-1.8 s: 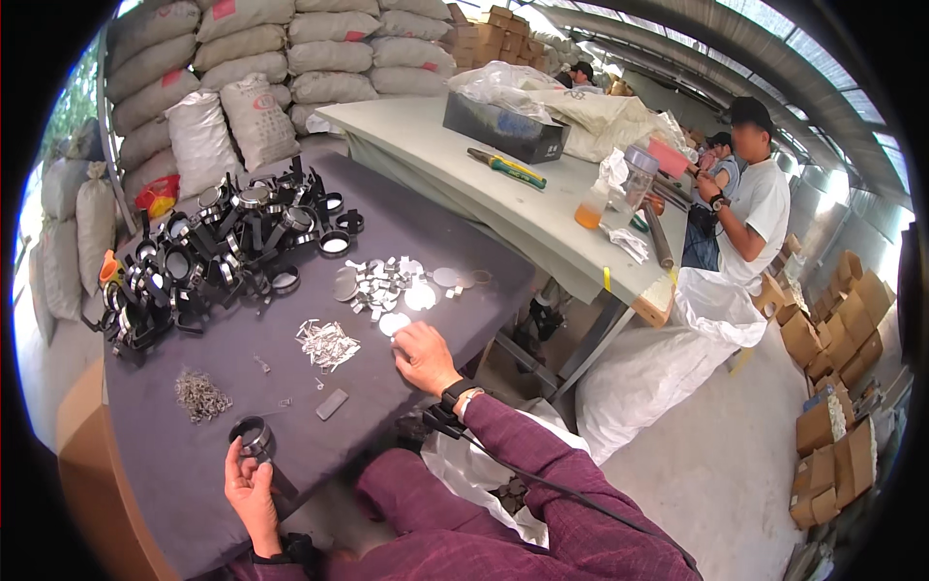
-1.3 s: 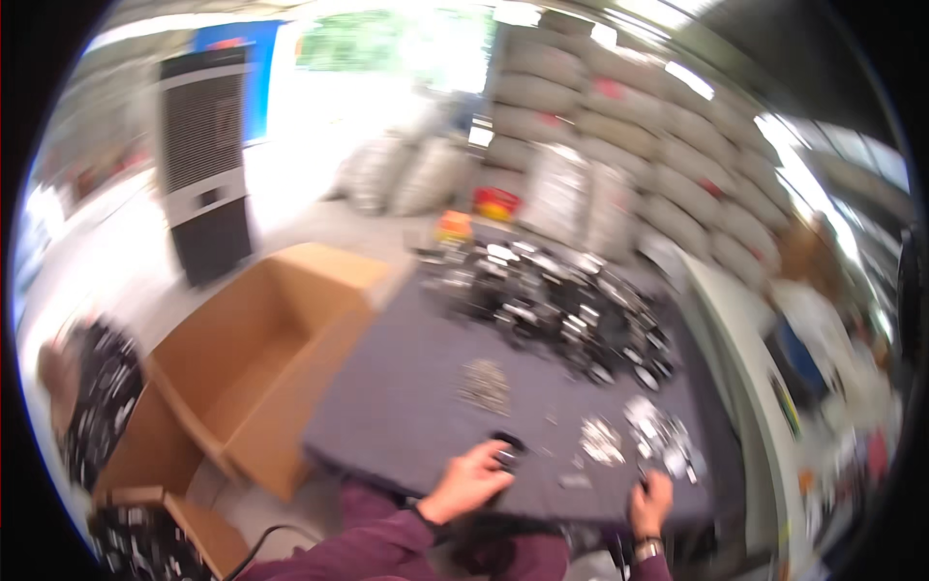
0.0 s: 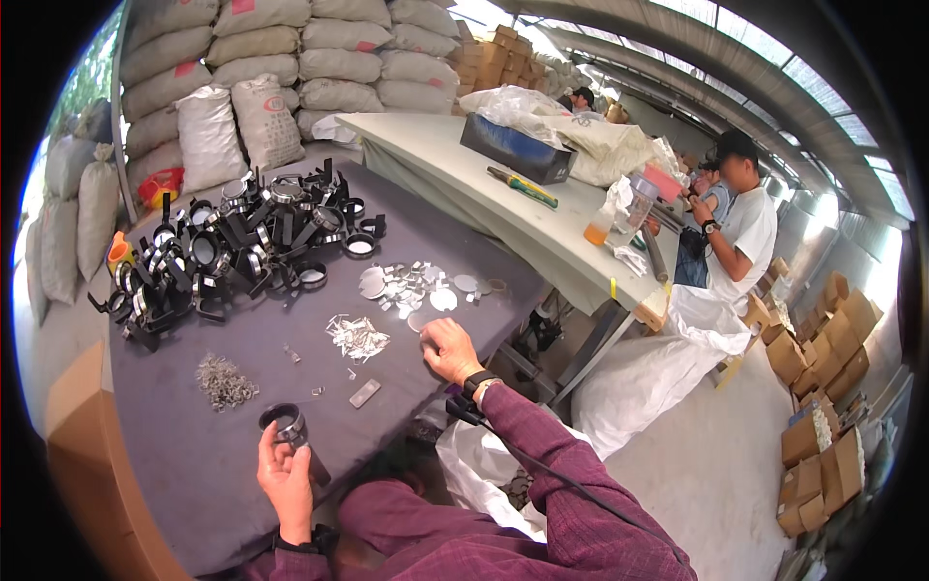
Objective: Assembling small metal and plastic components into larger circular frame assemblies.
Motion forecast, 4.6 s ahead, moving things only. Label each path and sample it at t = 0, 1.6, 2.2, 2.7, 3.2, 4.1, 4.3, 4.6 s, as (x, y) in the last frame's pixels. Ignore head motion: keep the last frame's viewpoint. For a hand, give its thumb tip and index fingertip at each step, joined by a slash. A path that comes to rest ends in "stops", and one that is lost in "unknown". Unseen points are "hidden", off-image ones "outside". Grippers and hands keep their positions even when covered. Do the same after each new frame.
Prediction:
right hand: (426, 346)/(427, 340) (517, 167)/(504, 193) (523, 156)/(548, 138) (520, 172)/(539, 142) (815, 387)/(813, 213) (548, 339)/(522, 256) (434, 319)/(428, 303) (429, 345)/(423, 330)

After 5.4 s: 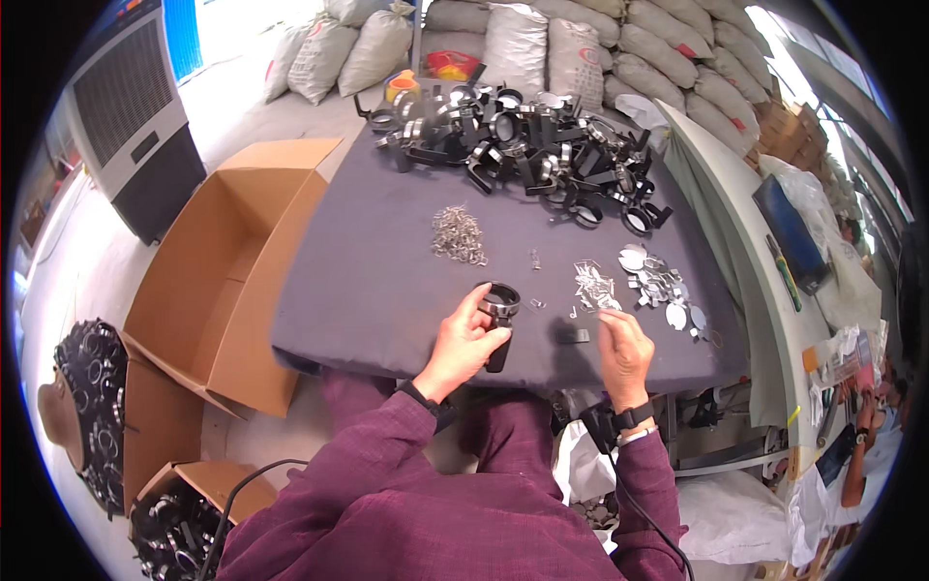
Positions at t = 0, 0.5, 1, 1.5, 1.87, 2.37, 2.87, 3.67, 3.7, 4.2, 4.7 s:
black ring frame with handle: (499, 304) (490, 312) (493, 307) (489, 307) (490, 311) (481, 310) (498, 304) stops
round metal flap with tab: (599, 311) (498, 305) (497, 304) (489, 298) (490, 300) (484, 299) (499, 293) stops
small wire spring: (537, 304) (537, 304) (537, 304) (537, 304) (537, 304) (529, 309) (521, 316) (507, 313) (509, 313) (505, 312) (499, 312)
left hand: (504, 333)/(488, 289) (504, 341)/(479, 282) (503, 340)/(500, 302) (490, 324)/(493, 313) (489, 320)/(491, 311) (473, 317)/(480, 306) (496, 309)/(500, 300) (497, 311)/(502, 302) stops
right hand: (601, 326)/(601, 318) (512, 315)/(510, 308) (511, 323)/(509, 315) (517, 325)/(511, 316) (557, 302)/(555, 295) (528, 303)/(525, 299) (529, 316)/(532, 315) (513, 315)/(518, 314) (514, 316)/(518, 315) (512, 314)/(514, 311) (506, 317)/(507, 313)

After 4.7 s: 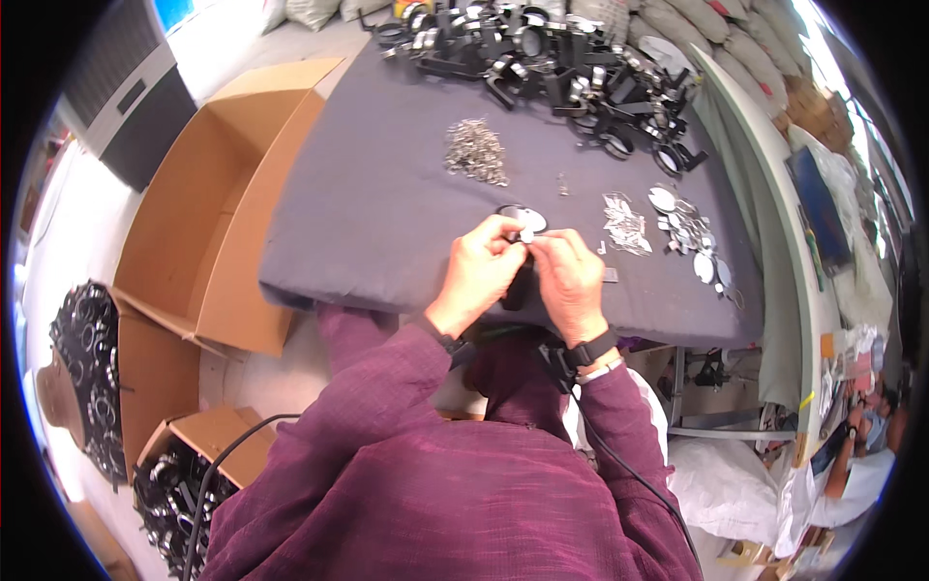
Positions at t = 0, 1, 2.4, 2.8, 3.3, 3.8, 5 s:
black ring frame with handle: (521, 231) (525, 234) (523, 233) (524, 239) (497, 236) (511, 232) (494, 231)
left hand: (521, 246)/(524, 231) (522, 243)/(523, 231) (517, 246)/(522, 232) (517, 248)/(522, 237) (502, 242)/(505, 230) (506, 239)/(512, 228) (484, 228)/(477, 226)
right hand: (536, 246)/(537, 242) (649, 242)/(647, 243) (546, 252)/(543, 244) (542, 251)/(547, 235) (520, 242)/(525, 223) (518, 244)/(529, 235) (502, 243)/(515, 229)

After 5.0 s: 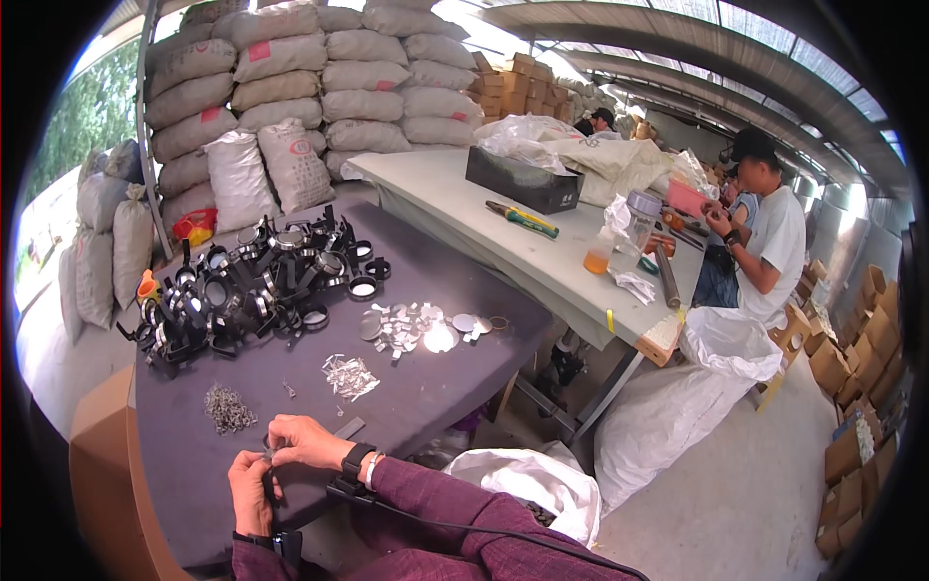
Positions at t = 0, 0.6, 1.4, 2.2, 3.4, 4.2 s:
black ring frame with handle: (270, 456) (271, 455) (302, 447) (296, 447) (342, 254) hidden
small flat metal bar: (350, 428) (350, 428) hidden (283, 457) (362, 409) (385, 388)
left hand: (266, 458)/(261, 460) (267, 460)/(267, 463) (289, 455)/(290, 454) (296, 460)/(293, 456) (333, 254)/(325, 253) unknown
right hand: (278, 461)/(279, 446) (280, 463)/(279, 445) (369, 425)/(359, 414) (306, 461)/(295, 451) (372, 415)/(379, 414) (388, 381)/(395, 376)

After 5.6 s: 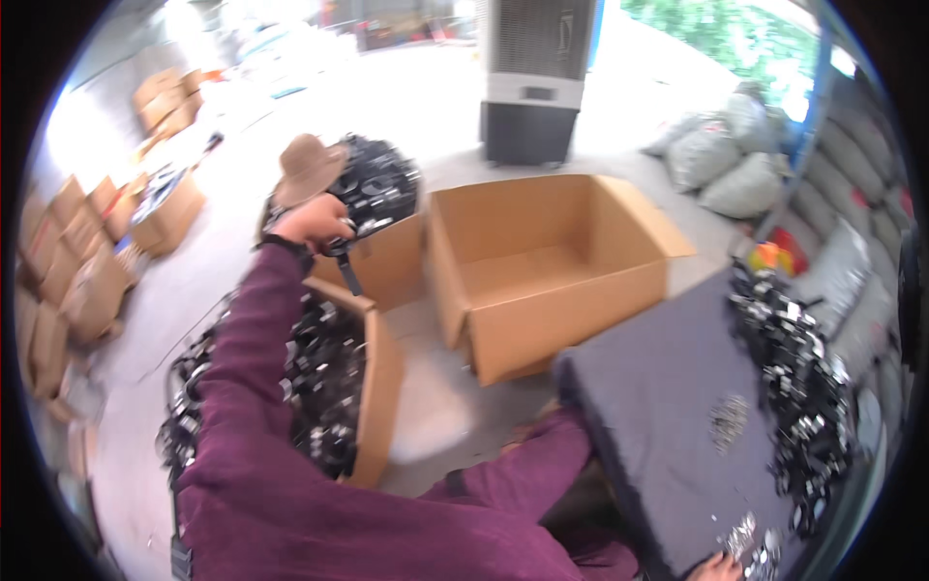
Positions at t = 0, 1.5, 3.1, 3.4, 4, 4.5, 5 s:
black ring frame with handle: (338, 244) (701, 483) stops
left hand: (345, 234)/(336, 230) (684, 503)/(704, 481) stops
right hand: (724, 550)/(740, 544) (666, 511)/(672, 504) (733, 493)/(735, 484) outside (755, 556)/(757, 554) (757, 574)/(761, 568) unknown

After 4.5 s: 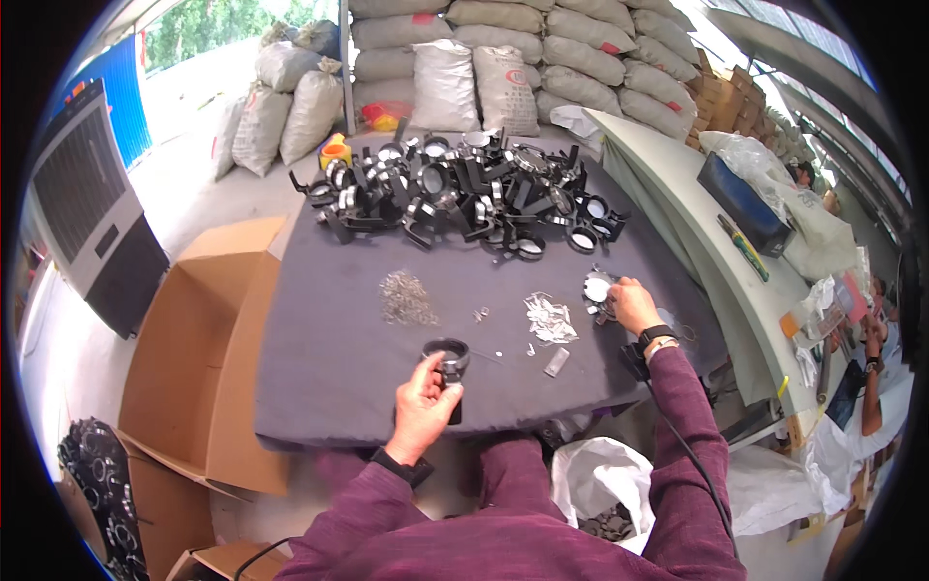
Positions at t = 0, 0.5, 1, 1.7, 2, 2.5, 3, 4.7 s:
round metal flap with tab: hidden hidden hidden (586, 350) (575, 339) (454, 350) (446, 346) (445, 348)
left hand: (456, 386)/(441, 353) (458, 382)/(442, 349) (459, 386)/(444, 353) (462, 379)/(448, 341) (463, 381)/(446, 339) (463, 383)/(441, 335) (464, 379)/(461, 354) (455, 374)/(455, 359)
right hand: (616, 297)/(612, 290) (630, 213)/(623, 190) (613, 287)/(612, 284) (591, 378)/(590, 369) (582, 351)/(583, 348) (469, 358)/(469, 354) (471, 368)/(466, 362) (462, 372)/(466, 367)

